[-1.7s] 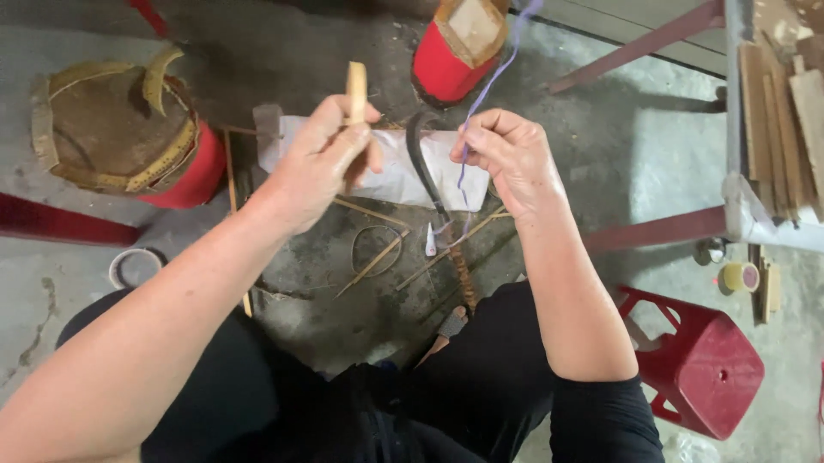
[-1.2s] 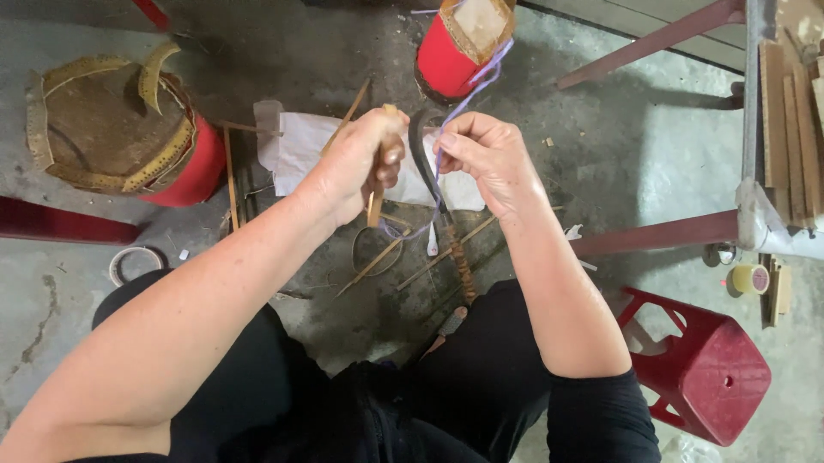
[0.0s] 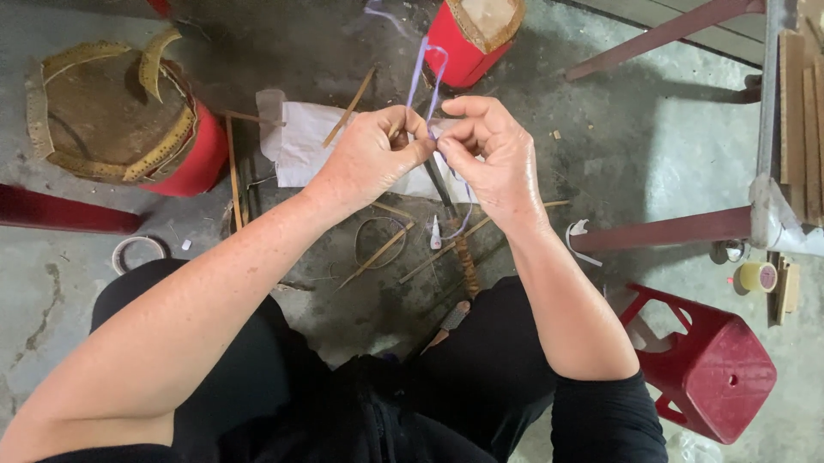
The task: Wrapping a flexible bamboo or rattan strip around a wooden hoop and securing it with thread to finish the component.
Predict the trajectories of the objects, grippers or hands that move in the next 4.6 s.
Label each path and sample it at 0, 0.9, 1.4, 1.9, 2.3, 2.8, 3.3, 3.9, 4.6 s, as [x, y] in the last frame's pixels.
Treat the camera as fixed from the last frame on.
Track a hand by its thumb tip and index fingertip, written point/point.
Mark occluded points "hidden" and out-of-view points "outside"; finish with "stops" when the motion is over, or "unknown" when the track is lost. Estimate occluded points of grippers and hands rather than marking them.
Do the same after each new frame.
flexible bamboo strip: [394, 131] [395, 135] [400, 145] [403, 145] [346, 182] [198, 139] [201, 161] [362, 115] [375, 125]
purple plastic string: [434, 100] [433, 101] [445, 104] [440, 112] [412, 92] [353, 71] [538, 77] [452, 140] [442, 143]
left hand: [427, 149]/[427, 149] [428, 153]/[428, 152] [434, 159]/[431, 158] [436, 162]/[427, 162] [388, 89]/[389, 85] [148, 6]/[142, 13] [322, 103]/[320, 89] [422, 108]/[425, 98] [418, 128]/[430, 109]
right hand: [442, 146]/[447, 110] [456, 143]/[451, 130] [449, 151]/[447, 155] [450, 155]/[445, 161] [446, 160]/[434, 153] [544, 138]/[527, 125] [547, 124]/[545, 108] [459, 154]/[454, 169] [450, 158]/[441, 176]

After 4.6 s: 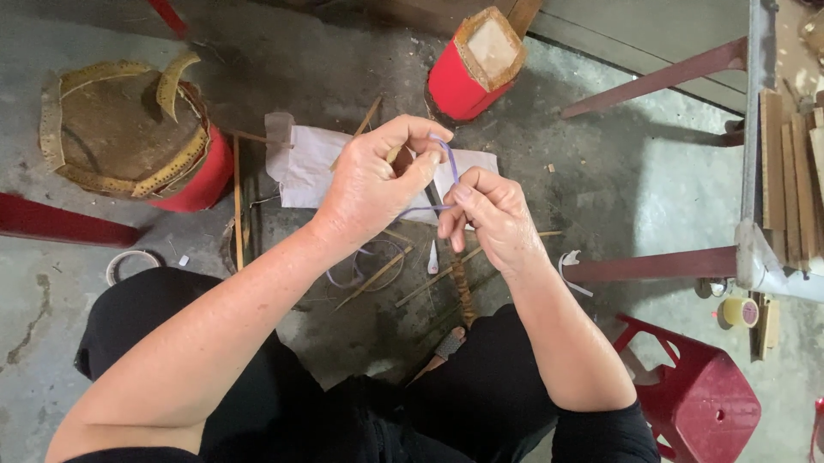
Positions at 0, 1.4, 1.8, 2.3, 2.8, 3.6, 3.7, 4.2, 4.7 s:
flexible bamboo strip: [391, 154] [319, 223] [321, 224] [364, 252] [348, 238] [322, 216] [322, 220] [374, 260] [417, 174]
purple plastic string: [453, 174] [453, 190] [454, 180] [467, 208] [452, 179] [458, 209] [459, 209] [464, 212] [456, 198]
left hand: [432, 159]/[445, 143] [448, 180]/[448, 181] [451, 186]/[447, 190] [441, 178]/[442, 183] [448, 186]/[447, 188] [453, 187]/[452, 186] [452, 186]/[451, 186] [449, 179]/[452, 183] [446, 172]/[448, 175]
right hand: [459, 187]/[448, 204] [460, 180]/[460, 174] [468, 179]/[462, 192] [469, 179]/[464, 181] [464, 185]/[461, 181] [470, 190]/[468, 192] [470, 189]/[467, 190] [467, 179]/[463, 180] [467, 188]/[464, 187]

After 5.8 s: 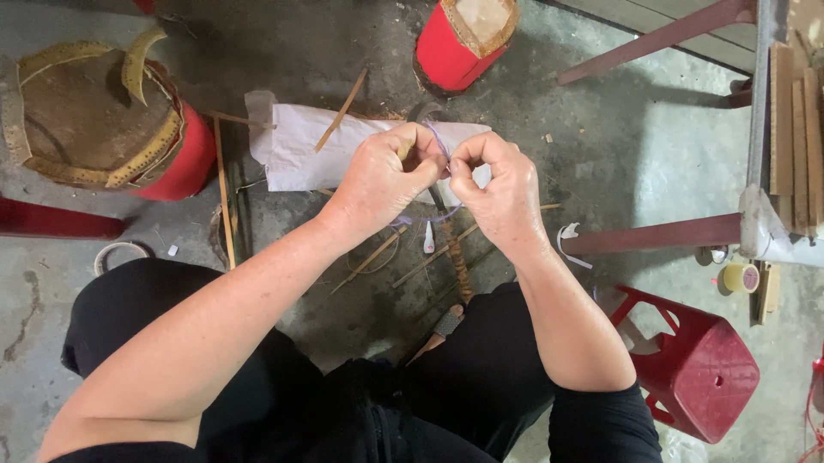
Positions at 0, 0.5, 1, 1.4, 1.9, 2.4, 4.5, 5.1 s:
flexible bamboo strip: [404, 150] [414, 159] [304, 192] [414, 157] [383, 136] [339, 180] [329, 123] [312, 116]
purple plastic string: [445, 161] [445, 156] [447, 159] [469, 189] [506, 145] [470, 98] hidden [410, 126]
left hand: [436, 168]/[437, 167] [437, 168]/[435, 164] [442, 175]/[440, 167] [437, 169]/[441, 165] [403, 141]/[406, 140] [261, 34]/[261, 37] [334, 73]/[336, 51] outside/[199, 3]
right hand: [457, 168]/[454, 169] [456, 167]/[451, 170] [461, 161]/[457, 175] [476, 160]/[467, 165] [569, 104]/[565, 106] [744, 114]/[740, 117] [792, 240]/[794, 224] [410, 159]/[368, 185]

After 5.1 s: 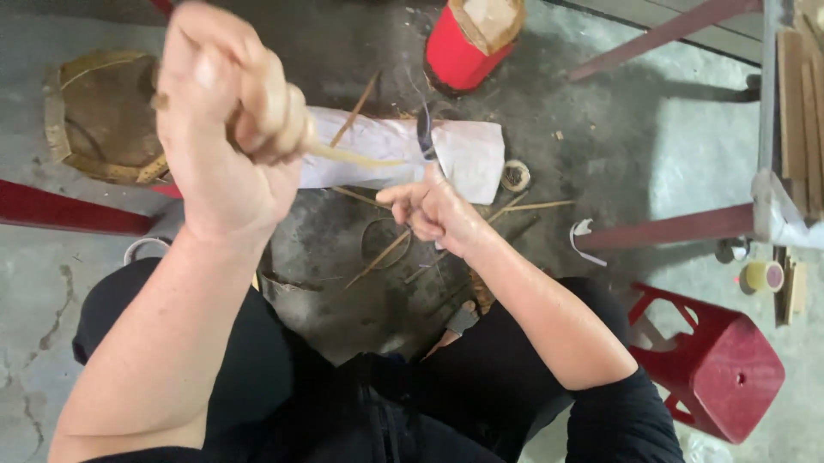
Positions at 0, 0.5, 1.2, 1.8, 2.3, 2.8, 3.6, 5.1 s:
flexible bamboo strip: [337, 154] [344, 140] [416, 143] [417, 239] [435, 229] [429, 210] [440, 99] [491, 169]
purple plastic string: [427, 144] [506, 209] [545, 194] hidden hidden hidden hidden hidden
left hand: [212, 49]/[236, 58] outside/[174, 6] [179, 41]/[230, 10] [419, 179]/[433, 162] [421, 212]/[458, 159] [414, 209]/[460, 151] [440, 202]/[503, 195] [447, 208]/[456, 215]
right hand: [427, 176]/[386, 201] [559, 105]/[534, 110] [669, 132]/[647, 119] [502, 193]/[490, 176] [448, 226]/[438, 226] [449, 220]/[441, 220] [481, 208]/[462, 198] [528, 166]/[544, 115]

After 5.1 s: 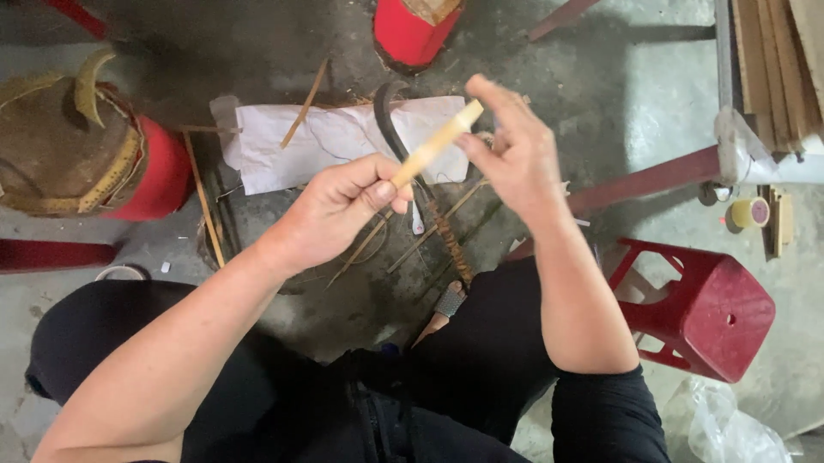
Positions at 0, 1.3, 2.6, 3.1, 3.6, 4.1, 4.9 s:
flexible bamboo strip: [435, 144] [406, 147] [416, 139] [419, 137] [408, 145] [399, 150] [390, 131]
purple plastic string: hidden [421, 214] [417, 167] [418, 165] [417, 163] [406, 170] [407, 186]
left hand: [393, 189]/[404, 195] [388, 159]/[391, 121] [390, 167]/[408, 144] [393, 174]/[405, 125] [387, 159]/[404, 123] [381, 153]/[387, 122] [393, 172]/[391, 108]
right hand: [475, 136]/[481, 82] [429, 155]/[424, 159] [427, 158]/[422, 168] [431, 156]/[423, 158] [426, 157]/[419, 161] [414, 168]/[411, 174] [423, 164]/[419, 171]

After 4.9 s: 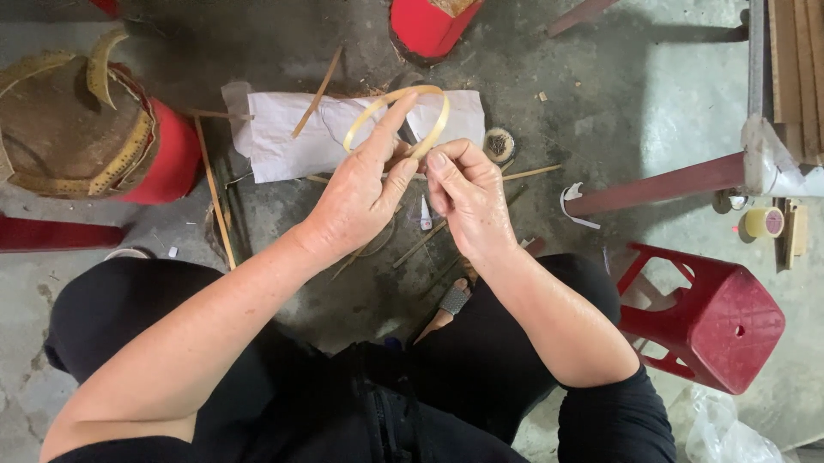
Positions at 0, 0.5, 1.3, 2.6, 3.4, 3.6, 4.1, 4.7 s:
flexible bamboo strip: [406, 118] [405, 117] [410, 126] [368, 78] [390, 146] [395, 132] [339, 68] [427, 149]
purple plastic string: [420, 176] [418, 179] [420, 215] [427, 160] [428, 146] [429, 143] [397, 139] [483, 223]
left hand: [408, 160]/[409, 94] [407, 163]/[414, 95] [409, 164]/[431, 111] [383, 142]/[378, 157] [409, 190]/[406, 205] [385, 136]/[397, 153] [358, 123]/[356, 135] [401, 218]/[410, 215]
right hand: [438, 154]/[433, 161] [440, 155]/[435, 164] [427, 161]/[421, 155] [464, 160]/[446, 158] [435, 127]/[429, 119] [444, 143]/[437, 132] [425, 176]/[413, 179] [477, 86]/[488, 94]

